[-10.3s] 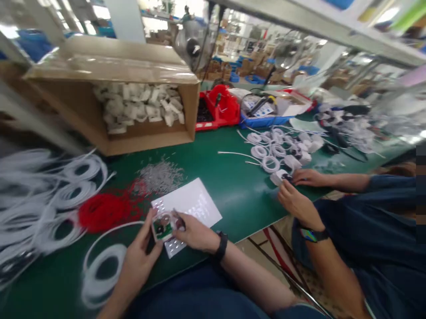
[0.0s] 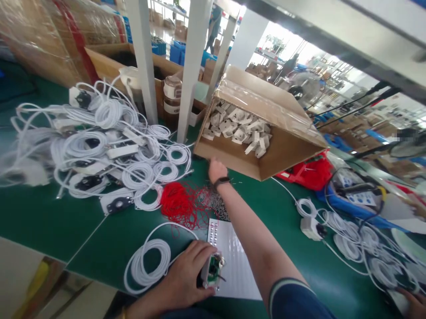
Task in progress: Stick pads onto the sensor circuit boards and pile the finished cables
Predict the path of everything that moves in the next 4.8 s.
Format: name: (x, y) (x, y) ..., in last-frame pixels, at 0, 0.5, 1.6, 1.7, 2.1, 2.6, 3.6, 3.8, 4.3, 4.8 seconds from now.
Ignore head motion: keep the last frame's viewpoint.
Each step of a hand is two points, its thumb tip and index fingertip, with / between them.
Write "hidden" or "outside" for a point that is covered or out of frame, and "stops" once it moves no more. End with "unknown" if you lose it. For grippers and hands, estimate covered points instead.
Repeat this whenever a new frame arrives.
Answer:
sensor housing with circuit board and coiled white cable: (213, 270) (216, 267) (212, 277) (212, 288) (210, 293) (210, 291) (214, 255) stops
metal tweezers: (263, 269) (255, 262) (272, 287) (262, 285) (255, 273) (256, 271) (264, 277) (254, 272) (253, 269) (252, 268)
left hand: (209, 296)/(218, 254) (215, 286)/(217, 246) (214, 302)/(214, 253) outside/(217, 265) outside/(219, 272) outside/(219, 268) (218, 277)/(210, 238) stops
right hand: (213, 161)/(210, 160) (235, 265)/(236, 261) (285, 267)/(254, 272) (287, 273)/(254, 281) (238, 258)/(237, 260) (238, 261)/(236, 265) (255, 270)/(254, 269) (247, 269)/(245, 270) (239, 263)/(238, 263) (237, 263)/(236, 262)

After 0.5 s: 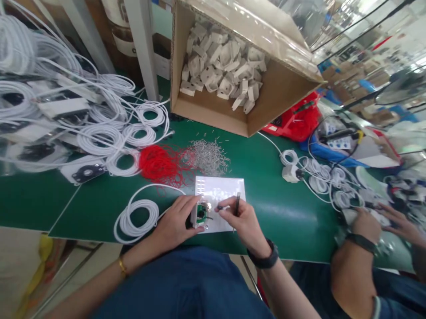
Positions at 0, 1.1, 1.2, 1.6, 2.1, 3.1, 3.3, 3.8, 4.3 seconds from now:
sensor housing with circuit board and coiled white cable: (202, 214) (197, 221) (198, 229) (197, 232) (197, 231) (198, 205) stops
metal tweezers: (237, 205) (251, 220) (243, 220) (238, 213) (238, 211) (245, 214) (234, 212) stops
left hand: (201, 227)/(201, 197) (199, 238)/(199, 203) (195, 251)/(202, 212) (197, 253)/(205, 217) (197, 251)/(205, 214) (203, 220)/(194, 191) stops
right hand: (218, 210)/(220, 206) (263, 204)/(236, 212) (264, 209)/(236, 219) (223, 204)/(222, 206) (222, 206)/(221, 209) (236, 211)/(236, 210) (228, 210)/(227, 211) (220, 207)/(220, 207) (219, 207)/(218, 207)

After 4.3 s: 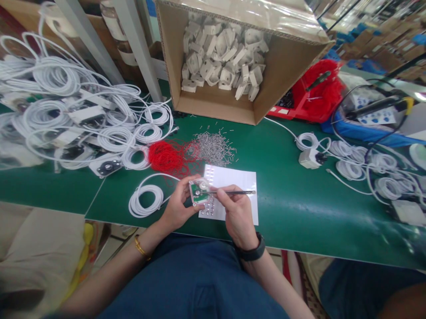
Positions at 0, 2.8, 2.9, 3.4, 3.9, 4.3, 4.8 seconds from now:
sensor housing with circuit board and coiled white cable: (200, 191) (209, 200) (212, 202) (217, 201) (205, 194) (207, 197) (213, 195)
white plastic sensor cover: hidden (255, 181) (246, 197) (227, 201) (212, 191) (213, 196) (216, 189)
left hand: (205, 207)/(196, 179) (214, 218)/(213, 192) (219, 216)/(216, 186) (219, 210)/(221, 187) (213, 206)/(203, 176) (206, 183)/(207, 186) (209, 197)/(213, 179)
right hand: (218, 190)/(219, 191) (258, 183)/(246, 178) (252, 189)/(239, 186) (227, 201)/(220, 187) unknown

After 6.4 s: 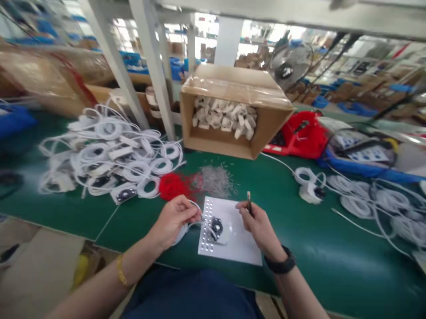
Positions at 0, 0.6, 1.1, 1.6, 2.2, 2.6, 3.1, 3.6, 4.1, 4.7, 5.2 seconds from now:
metal tweezers: (250, 205) (243, 224) (246, 216) (249, 209) (238, 190) (253, 193) (249, 259) (244, 255) (236, 254) (226, 242) (220, 234)
white plastic sensor cover: (223, 236) (223, 236) (223, 236) (223, 236) (223, 236) (223, 236) (223, 236) (223, 236) (223, 236) (223, 239) (223, 245)
left hand: (202, 210)/(193, 211) (212, 214)/(211, 211) (216, 223)/(217, 220) (209, 222)/(217, 220) (212, 182)/(212, 185) (203, 180)/(205, 180) (207, 250)/(210, 251) (206, 251)/(213, 249) (212, 253)/(215, 250) (174, 226)/(164, 224) (158, 230)/(157, 219)
right hand: (240, 211)/(239, 211) (231, 225)/(230, 222) unknown

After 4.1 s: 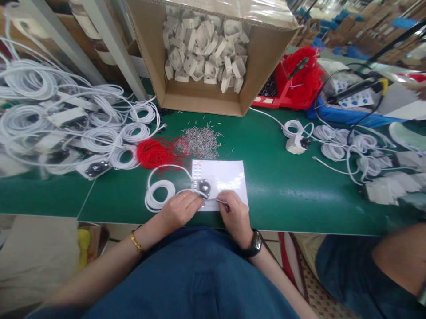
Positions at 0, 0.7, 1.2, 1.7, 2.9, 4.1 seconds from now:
sensor housing with circuit board and coiled white cable: (204, 188) (204, 188) (204, 191) (262, 164) (293, 136) (277, 123)
metal tweezers: (224, 203) (215, 195) (208, 189) (251, 169) (292, 144) hidden
white plastic sensor cover: (212, 191) (211, 193) (211, 198) (249, 170) (288, 140) (269, 129)
left hand: (201, 206)/(204, 203) (159, 190)/(148, 190) (133, 197)/(132, 187) (225, 123)/(221, 109) (185, 122)/(184, 112) (111, 105)/(119, 107)
right hand: (224, 202)/(216, 201) (223, 190)/(199, 180) (218, 192)/(206, 186) (244, 176)/(252, 160) (281, 143)/(290, 139) (141, 110)/(142, 106)

